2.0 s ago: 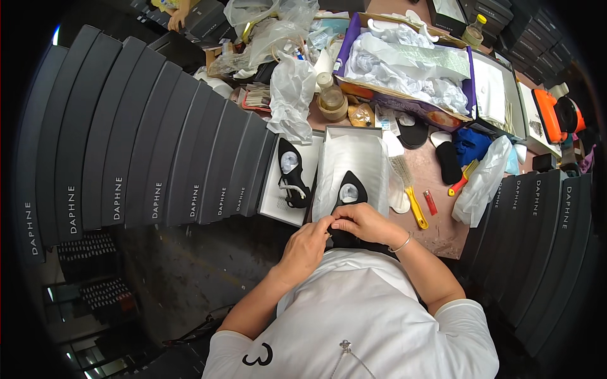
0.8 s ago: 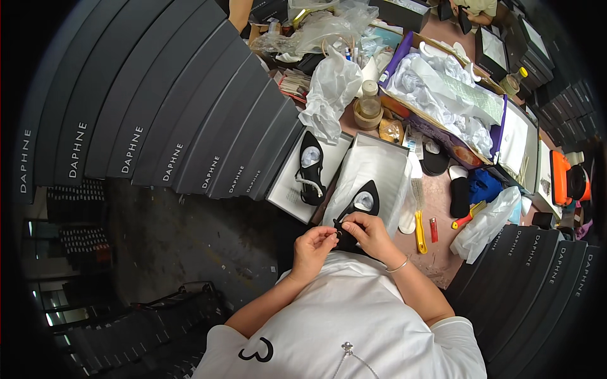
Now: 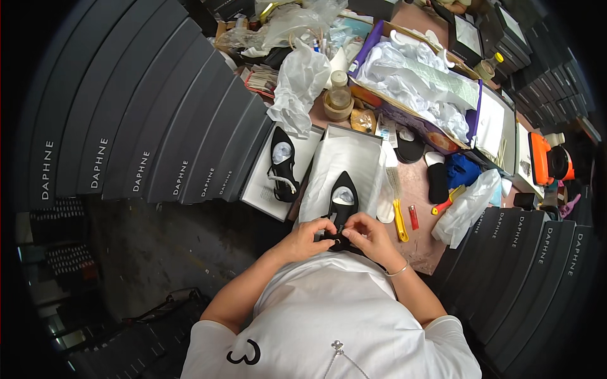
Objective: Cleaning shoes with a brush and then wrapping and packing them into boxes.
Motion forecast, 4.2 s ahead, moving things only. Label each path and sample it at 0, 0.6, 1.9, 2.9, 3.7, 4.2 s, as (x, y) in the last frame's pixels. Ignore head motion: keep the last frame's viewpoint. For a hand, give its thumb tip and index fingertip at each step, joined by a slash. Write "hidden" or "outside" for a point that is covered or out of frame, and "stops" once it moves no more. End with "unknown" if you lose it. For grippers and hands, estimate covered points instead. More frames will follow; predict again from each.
black pointed high-heel shoe: (342, 206) (333, 209) (329, 208) (329, 211) (335, 193) (334, 192)
left hand: (332, 244)/(332, 234) (340, 246)/(336, 240) (336, 242)/(334, 231) (293, 231)/(290, 221) (271, 180)/(272, 169) (267, 182)/(275, 187)
right hand: (343, 234)/(347, 229) (347, 244)/(348, 240) (349, 234)/(347, 228) (333, 251)/(339, 228) (338, 235)/(347, 222) (375, 224)/(377, 219)

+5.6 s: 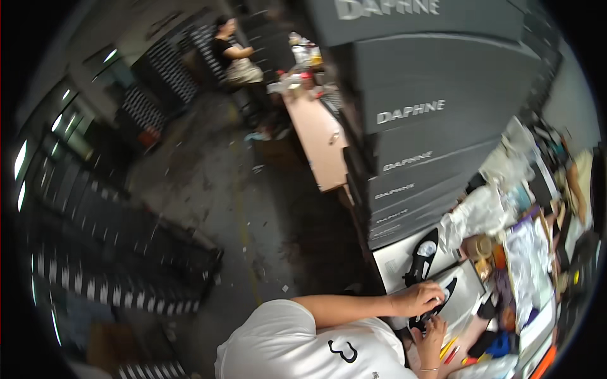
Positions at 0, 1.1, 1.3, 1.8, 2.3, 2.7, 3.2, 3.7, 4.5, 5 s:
black pointed high-heel shoe: (437, 303) (437, 305) (439, 308) (442, 306) (465, 315) (471, 312) (457, 331) (460, 307) (483, 283) (477, 268)
black cleaning pad: (482, 344) (482, 344) (482, 344) (482, 344) (482, 344) (482, 344) (482, 344) (482, 344) (486, 332) (471, 314)
left hand: (435, 304)/(439, 299) (400, 305)/(403, 301) (397, 285)/(403, 283) (415, 291)/(420, 290) (445, 321)/(454, 316) (449, 323)/(459, 315) (441, 306)/(441, 305) (458, 322)/(465, 315) (483, 288)/(481, 286) (480, 282)/(481, 280)
right hand: (412, 332)/(427, 321) (415, 335)/(431, 322) (418, 343)/(434, 333) (418, 326)/(430, 325) (424, 328)/(468, 331) (425, 329)/(467, 328) (446, 374)/(449, 352) (438, 345)/(436, 325) (481, 324)/(490, 319) (452, 315)/(467, 308)

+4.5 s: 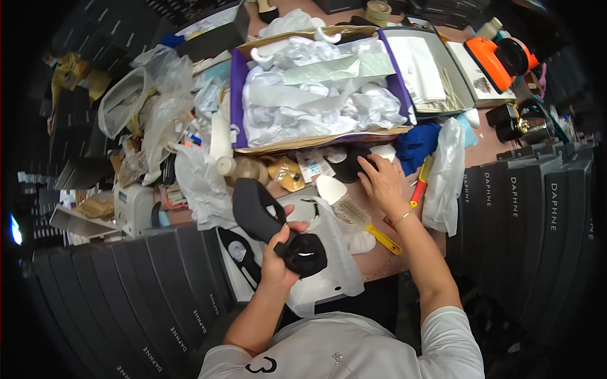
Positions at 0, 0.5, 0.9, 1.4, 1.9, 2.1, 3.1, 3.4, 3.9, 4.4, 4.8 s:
black pointed high-heel shoe: (275, 227) (248, 236) (242, 249) (295, 270) (296, 257) (302, 251) (288, 238) stops
black pointed high-heel shoe: (240, 256) (240, 256) (240, 256) (240, 256) (240, 256) (240, 256) (240, 326) (233, 327) (257, 327) (284, 281) (287, 286)
black cleaning pad: (381, 171) (304, 275) (290, 301) (304, 314) (315, 281) (303, 267) (279, 300) (284, 327) (310, 278) (385, 183) (372, 155)
left hand: (283, 227)/(289, 209) (268, 240)/(272, 226) (232, 262)/(264, 243) (282, 287)/(310, 282) (289, 268)/(316, 276) (303, 269)/(315, 266) (263, 332)/(247, 295) (257, 331)/(250, 308) (267, 317)/(280, 301) (272, 253)/(294, 251) (268, 248)/(292, 252)
right hand: (365, 178)/(363, 162) (296, 297)/(291, 281) (311, 313)/(299, 306) (322, 324)/(309, 317) (320, 296)/(314, 288) (318, 280)/(310, 269) (278, 316)/(276, 293) (272, 331)/(264, 314) (308, 302)/(290, 295) (382, 205)/(385, 182) (366, 250)/(358, 231)

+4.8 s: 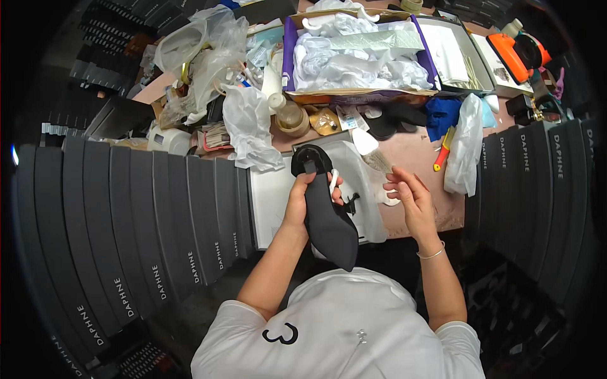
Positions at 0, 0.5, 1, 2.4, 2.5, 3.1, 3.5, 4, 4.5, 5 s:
black pointed high-heel shoe: (348, 204) (348, 204) (348, 204) (348, 204) (348, 204) (348, 204) (348, 204) (348, 204) (348, 204) (322, 191)
black pointed high-heel shoe: (323, 208) (283, 249) (278, 244) (341, 229) (346, 235) (301, 270) (316, 252) (316, 238) (295, 212) (260, 217)
white translucent shoe bag: (249, 127) (249, 127) (249, 127) (253, 127) (254, 125) (253, 186) (272, 246) (302, 232) (292, 205) (263, 204)
left hand: (309, 172)/(330, 182) (314, 260)/(323, 244) (285, 229)/(300, 225) (250, 154)/(253, 136) (252, 152)/(255, 137) (263, 202)/(260, 193) (271, 231)/(271, 223) (330, 292)/(334, 292) (274, 280)/(263, 256) (276, 255)/(259, 239)
right hand: (397, 187)/(390, 173) (312, 286)/(319, 237) (297, 307)/(286, 267) (357, 280)/(358, 247) (363, 284)/(363, 249) (346, 274)/(325, 258) (382, 240)/(351, 245) (348, 262)/(336, 246) (289, 227)/(287, 209) (342, 226)/(334, 213)

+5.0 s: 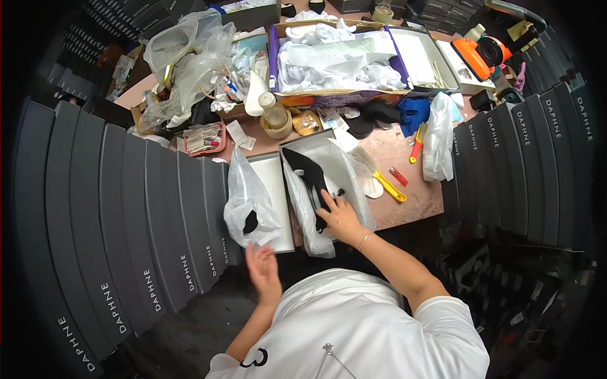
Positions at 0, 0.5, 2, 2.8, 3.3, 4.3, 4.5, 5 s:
black pointed high-heel shoe: (312, 182) (344, 178) (402, 234) (398, 240) (413, 218) (386, 191) (385, 190) (421, 204)
white translucent shoe bag: (438, 137) (438, 137) (385, 142) (367, 177) (413, 210) (391, 196) (390, 190) (421, 208)
left hand: (270, 256)/(249, 242) (341, 232)/(335, 201) (362, 184)/(371, 156) (375, 191)/(373, 189) (404, 270)/(416, 265) (335, 164)/(349, 162) (328, 163)/(346, 156) (401, 256)/(387, 278)
right hand: (329, 222)/(320, 209) (343, 231)/(361, 212) (428, 256)/(413, 245) (435, 256)/(416, 245) (416, 243)/(408, 227) (417, 241)/(418, 224) (407, 248)/(412, 226) (414, 226)/(417, 217)

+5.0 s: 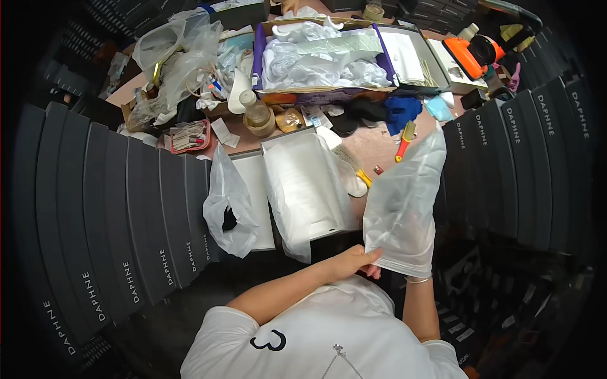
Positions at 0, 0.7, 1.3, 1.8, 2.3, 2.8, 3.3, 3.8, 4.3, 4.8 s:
black pointed high-heel shoe: (403, 204) (396, 192) hidden hidden hidden hidden hidden hidden hidden hidden
black pointed high-heel shoe: (229, 212) (229, 212) (229, 212) (225, 214) (253, 221) (344, 164) (307, 194) (294, 202) (303, 208) (303, 208)
white translucent shoe bag: (229, 203) (229, 203) (229, 203) (219, 199) (253, 223) (349, 161) (311, 194) (294, 202) (303, 208) (303, 208)
white translucent shoe bag: (404, 208) (397, 196) (407, 144) (399, 151) stops
white tissue paper sheet: (304, 189) (304, 189) (304, 189) (304, 189) (304, 189) (304, 189) (270, 208) (266, 215) (271, 216) (279, 215)
left hand: (381, 257)/(367, 280) (371, 222)/(380, 224) (324, 253)/(322, 244) (227, 245)/(221, 235) (241, 254)/(250, 230) (284, 251)/(298, 257) (259, 242)/(254, 234) (245, 240)/(248, 245) (234, 247)/(237, 253) (231, 244)/(234, 249)
right hand: (397, 227)/(401, 218) (384, 232)/(392, 212) (396, 200)/(394, 183) (229, 205)/(221, 199) (288, 259)/(283, 257) (340, 195)/(334, 187) (320, 221)/(319, 206) (307, 222)/(311, 203) (340, 186)/(349, 178) (303, 221)/(308, 213)

